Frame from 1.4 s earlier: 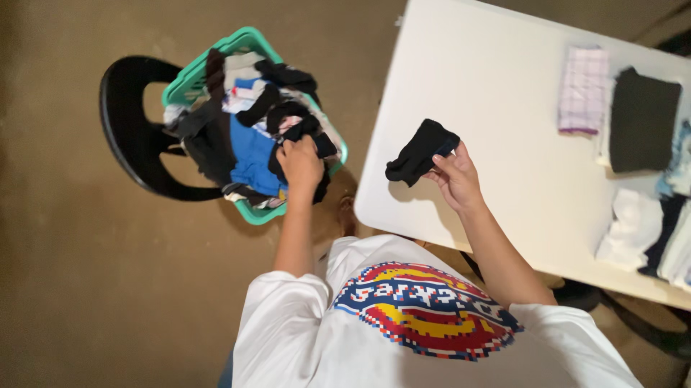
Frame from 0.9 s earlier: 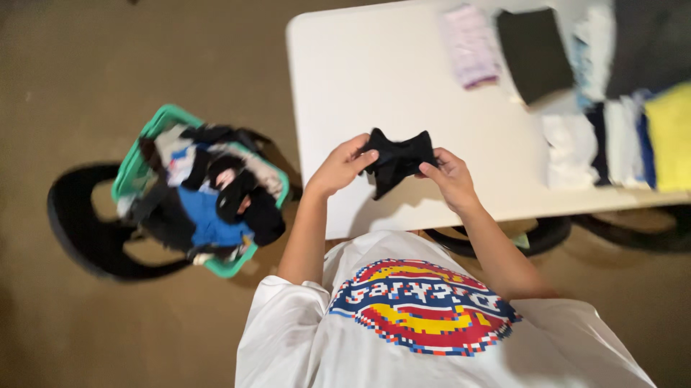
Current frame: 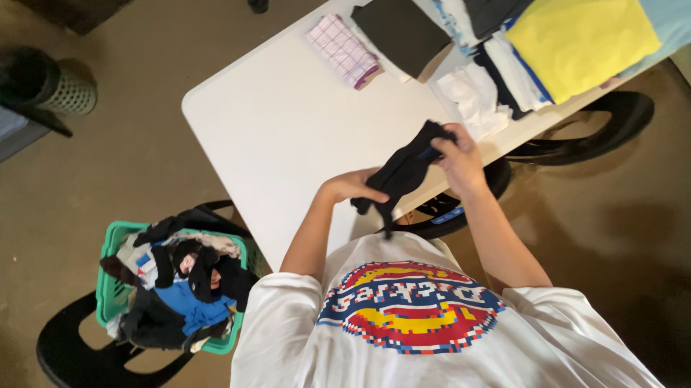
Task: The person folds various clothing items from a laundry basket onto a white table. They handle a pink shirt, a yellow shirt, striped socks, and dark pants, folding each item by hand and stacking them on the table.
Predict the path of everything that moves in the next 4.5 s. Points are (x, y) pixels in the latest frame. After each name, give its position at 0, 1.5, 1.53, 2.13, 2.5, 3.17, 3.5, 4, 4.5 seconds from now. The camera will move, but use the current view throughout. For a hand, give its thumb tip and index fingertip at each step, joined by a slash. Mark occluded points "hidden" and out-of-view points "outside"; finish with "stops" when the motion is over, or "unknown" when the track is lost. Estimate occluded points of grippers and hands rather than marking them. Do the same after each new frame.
pair of long black socks: (408, 170) (408, 123) stops
black shorts: (238, 282) (238, 282) (238, 282) (238, 282) (238, 282) (238, 282) (238, 282) (229, 286) (192, 321)
black ankle sock with logo: (203, 274) (203, 274) (203, 274) (210, 255) (215, 254) (220, 256) (194, 283) (174, 296) (174, 296)
left hand: (386, 198)/(393, 177) (275, 228)/(267, 223) (270, 234)/(260, 230) (230, 270)/(219, 265) (223, 263)/(215, 261) (228, 270)/(226, 268) (203, 294)/(197, 291) (247, 267)/(249, 274) (202, 285)/(212, 272)
right hand: (437, 142)/(442, 132) (319, 224)/(307, 213) (314, 228)/(303, 218) (277, 247)/(267, 243) (273, 247)/(265, 242) (269, 244)/(261, 239) (270, 245)/(263, 241) (270, 248)/(261, 243) (251, 267)/(232, 254)

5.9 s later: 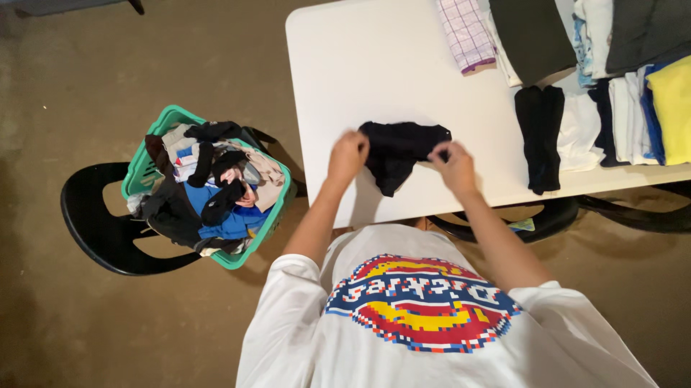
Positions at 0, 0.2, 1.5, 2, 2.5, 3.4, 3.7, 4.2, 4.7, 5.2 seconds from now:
black shorts: (399, 151) (405, 131) (390, 152) (382, 94) (388, 129) (397, 131) (400, 141) (421, 181) (400, 192) (422, 159)
left hand: (365, 144)/(365, 142) (343, 88)/(349, 78) (337, 110)/(345, 88) (317, 111)/(321, 103) (348, 186)/(345, 187) (356, 201)/(355, 201) (376, 202)/(387, 193) (406, 166)/(412, 159) (392, 160)/(400, 151) (382, 111)/(379, 87)
right hand: (432, 158)/(433, 153) (484, 127)/(460, 120) (464, 114)/(440, 110) (497, 102)/(494, 93) (443, 182)/(447, 182) (456, 178)/(461, 175) (462, 168)/(477, 157) (434, 158)/(431, 147) (436, 185)/(437, 174) (468, 133)/(478, 92)

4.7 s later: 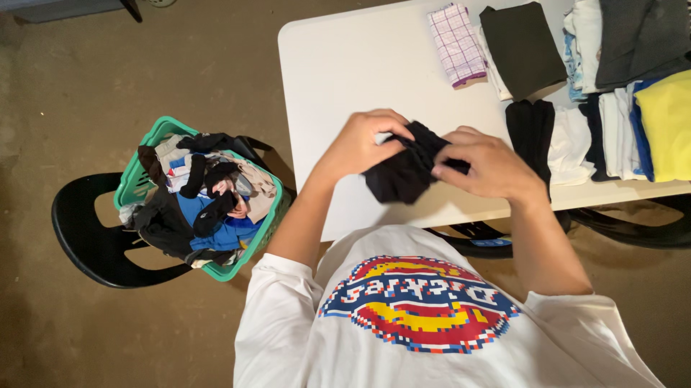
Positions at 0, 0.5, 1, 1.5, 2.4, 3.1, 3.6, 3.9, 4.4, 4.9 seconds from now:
black shorts: (408, 164) (429, 135) (413, 106) (402, 148) (397, 163) (399, 159) (474, 151) (568, 123) outside (689, 3)
left hand: (399, 145)/(407, 136) (390, 98)/(387, 75) (366, 133)/(374, 122) (384, 173)/(382, 167) (374, 161)/(363, 151) (386, 156)/(388, 147) (446, 139)/(452, 131) (532, 107)/(521, 97) (661, 46)/(630, 22) (567, 107)/(566, 97)
right hand: (442, 171)/(443, 160) (473, 119)/(482, 79) (458, 153)/(448, 126) (430, 172)/(427, 162) (424, 167)/(425, 163) (422, 176)/(421, 178) (488, 162)/(479, 155) (587, 132)/(588, 125) (662, 50)/(678, 57) (589, 90)/(599, 78)

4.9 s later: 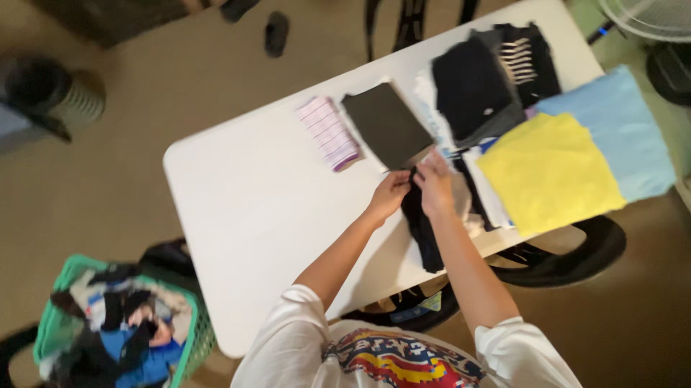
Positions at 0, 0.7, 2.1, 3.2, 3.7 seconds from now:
blue garment: (140, 359) (140, 359) (195, 333) (131, 361) (260, 267)
left hand: (407, 186)/(407, 175) (215, 334)/(213, 327) outside outside outside
right hand: (422, 167)/(431, 152) (234, 338)/(229, 335) (217, 358)/(215, 356) outside/(164, 384) (167, 366)/(165, 352)

